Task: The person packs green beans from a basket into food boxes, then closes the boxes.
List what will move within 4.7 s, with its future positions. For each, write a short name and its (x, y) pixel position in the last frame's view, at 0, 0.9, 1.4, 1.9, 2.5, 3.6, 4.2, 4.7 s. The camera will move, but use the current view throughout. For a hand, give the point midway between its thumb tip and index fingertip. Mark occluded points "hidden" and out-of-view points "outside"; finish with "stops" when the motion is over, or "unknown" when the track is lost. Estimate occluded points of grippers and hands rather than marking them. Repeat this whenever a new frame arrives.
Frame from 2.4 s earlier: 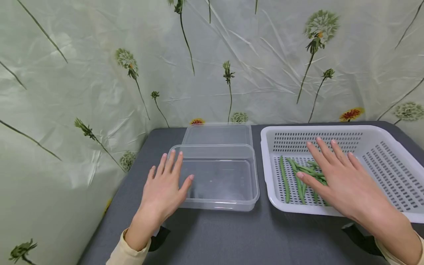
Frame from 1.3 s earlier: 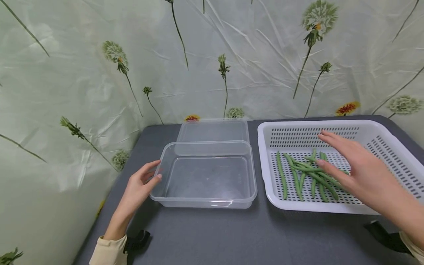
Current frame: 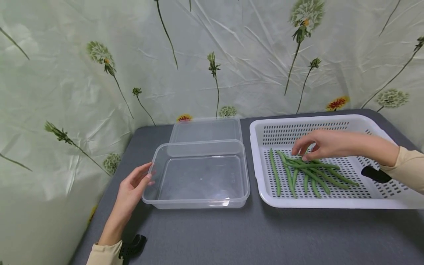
green bean: (313, 165) (313, 167) (318, 167) (313, 159) (305, 147) (239, 157) (213, 182) (213, 182)
right hand: (297, 160) (298, 169) (299, 166) (293, 152) (293, 140) (228, 150) (235, 147) (266, 144)

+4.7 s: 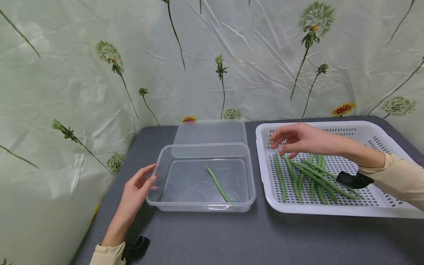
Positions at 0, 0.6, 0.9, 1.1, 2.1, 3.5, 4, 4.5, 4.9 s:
green bean: (333, 176) (333, 176) (333, 176) (333, 175) (325, 169) (301, 150) (275, 147) (241, 150) (229, 181)
right hand: (274, 147) (301, 154) (306, 159) (306, 161) (307, 156) (290, 133) (263, 127) (231, 136) (227, 149)

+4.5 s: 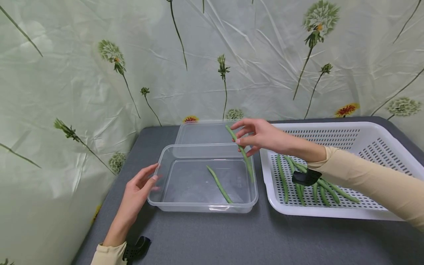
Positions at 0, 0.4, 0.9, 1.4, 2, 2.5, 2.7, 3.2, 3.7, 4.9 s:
green bean: (243, 151) (231, 182) (227, 180) stops
green bean: (328, 183) (328, 183) (328, 183) (328, 183) (328, 183) (327, 179) (327, 179) (321, 174) (313, 162) (267, 151)
right hand: (233, 136) (230, 149) (249, 139) (282, 144) (301, 161) (304, 168) (304, 168) (303, 158) (297, 142) (260, 130)

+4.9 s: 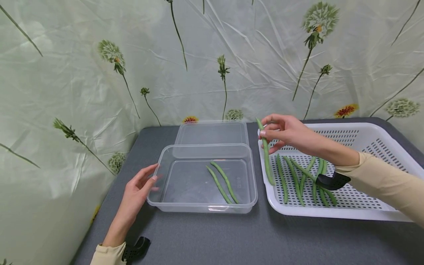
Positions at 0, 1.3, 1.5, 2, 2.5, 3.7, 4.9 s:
green bean: (266, 152) (218, 179) stops
green bean: (316, 180) (316, 180) (316, 180) (316, 180) (315, 180) (307, 173) (282, 155)
right hand: (260, 131) (257, 139) (272, 141) (294, 157) (298, 165) (294, 154) (273, 140)

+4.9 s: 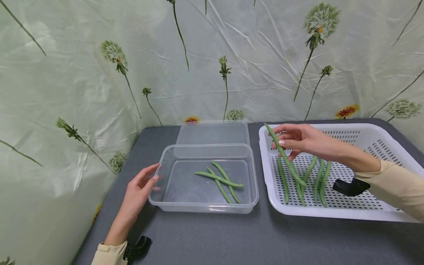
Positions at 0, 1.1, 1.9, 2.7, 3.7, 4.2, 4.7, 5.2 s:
green bean: (284, 155) (235, 166) (222, 184) stops
green bean: (297, 182) (297, 182) (297, 182) (297, 182) (295, 179) (294, 174) (300, 170) (297, 157)
right hand: (275, 140) (229, 153) (256, 148) (290, 156) (287, 165) (285, 159) (285, 153) (285, 141)

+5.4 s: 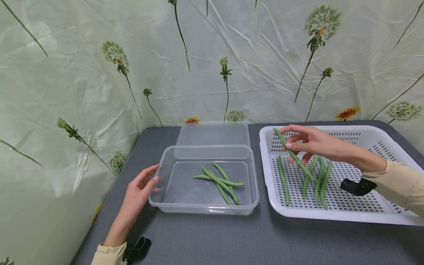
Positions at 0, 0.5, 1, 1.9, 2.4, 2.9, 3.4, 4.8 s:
green bean: (294, 156) (273, 150) (250, 157) (231, 181) stops
green bean: (285, 181) (285, 181) (285, 181) (285, 181) (285, 181) (285, 181) (285, 181) (284, 172)
right hand: (282, 140) (264, 140) (240, 147) (233, 152) (266, 151) (284, 161) (284, 166) (276, 162)

